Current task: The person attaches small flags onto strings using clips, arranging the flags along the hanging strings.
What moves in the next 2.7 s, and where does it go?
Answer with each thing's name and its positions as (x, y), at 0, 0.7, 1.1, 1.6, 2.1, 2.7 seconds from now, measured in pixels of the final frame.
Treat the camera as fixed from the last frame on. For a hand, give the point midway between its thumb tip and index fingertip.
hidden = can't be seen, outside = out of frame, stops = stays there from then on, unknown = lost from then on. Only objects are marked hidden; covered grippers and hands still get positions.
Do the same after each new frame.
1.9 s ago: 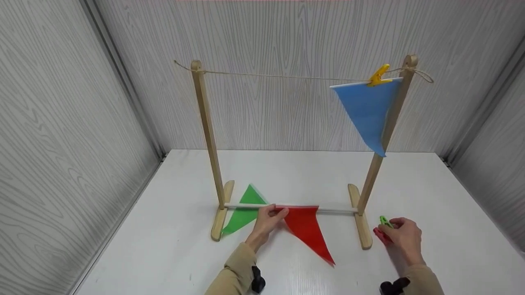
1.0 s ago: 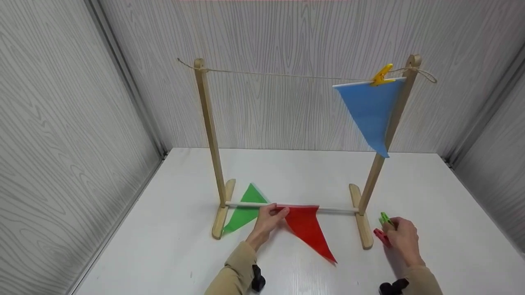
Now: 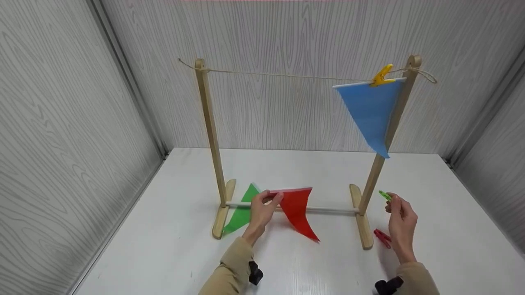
red triangular flag: (296, 205) (294, 185) (297, 171) (297, 159) (296, 145) (297, 133)
green clothespin: (386, 196) (378, 187) (376, 179) (367, 160) (352, 134) (344, 104)
left hand: (279, 189) (277, 172) (276, 158) (274, 142) (271, 127) (270, 111)
right hand: (387, 191) (382, 183) (382, 174) (370, 153) (357, 127) (349, 97)

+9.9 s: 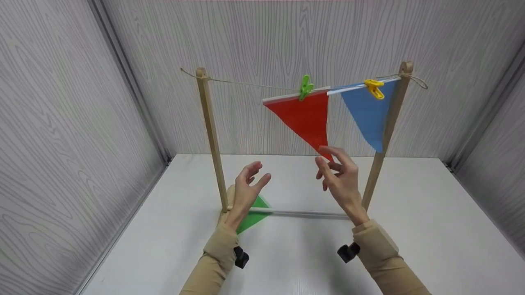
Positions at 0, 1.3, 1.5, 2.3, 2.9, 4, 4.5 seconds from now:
green triangular flag: (254, 212) (252, 208) (253, 206) (269, 215) (286, 223) (295, 236) (312, 232)
left hand: (261, 164) (260, 211) (262, 214) (268, 224) (279, 232) (281, 221) (282, 214)
right hand: (313, 151) (302, 208) (302, 209) (303, 215) (302, 215) (309, 214) (314, 201)

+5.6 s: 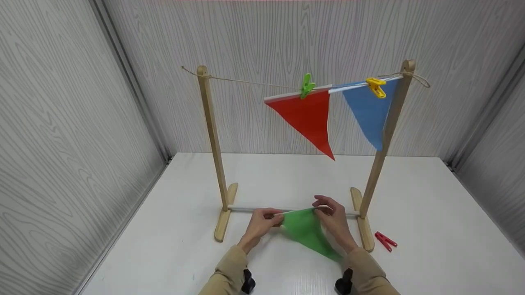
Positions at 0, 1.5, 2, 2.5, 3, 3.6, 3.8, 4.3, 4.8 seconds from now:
green triangular flag: (308, 229) (305, 221) (300, 219) (300, 218) (300, 218) (300, 218) (298, 217) (290, 208) (273, 189)
red clothespin: (386, 241) (386, 241) (386, 241) (383, 240) (385, 240) (385, 240) (384, 239) (378, 223) (369, 203)
left hand: (280, 211) (275, 204) (270, 202) (270, 202) (270, 202) (269, 203) (268, 202) (260, 195) (242, 175)
right hand: (312, 199) (340, 204) (372, 214) (384, 226) (382, 234) (383, 240) (385, 237) (375, 223) (369, 202)

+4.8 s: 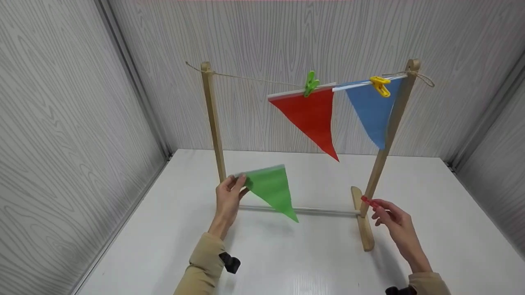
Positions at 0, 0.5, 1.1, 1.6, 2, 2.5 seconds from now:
green triangular flag: (274, 187) (260, 170) (249, 160) (246, 148) (244, 141) (244, 132)
red clothespin: (370, 202) (355, 187) (328, 165) (307, 141) (293, 125) (280, 106)
left hand: (243, 172) (228, 153) (221, 135) (219, 121) (216, 114) (216, 106)
right hand: (370, 201) (358, 184) (334, 160) (312, 135) (299, 118) (286, 99)

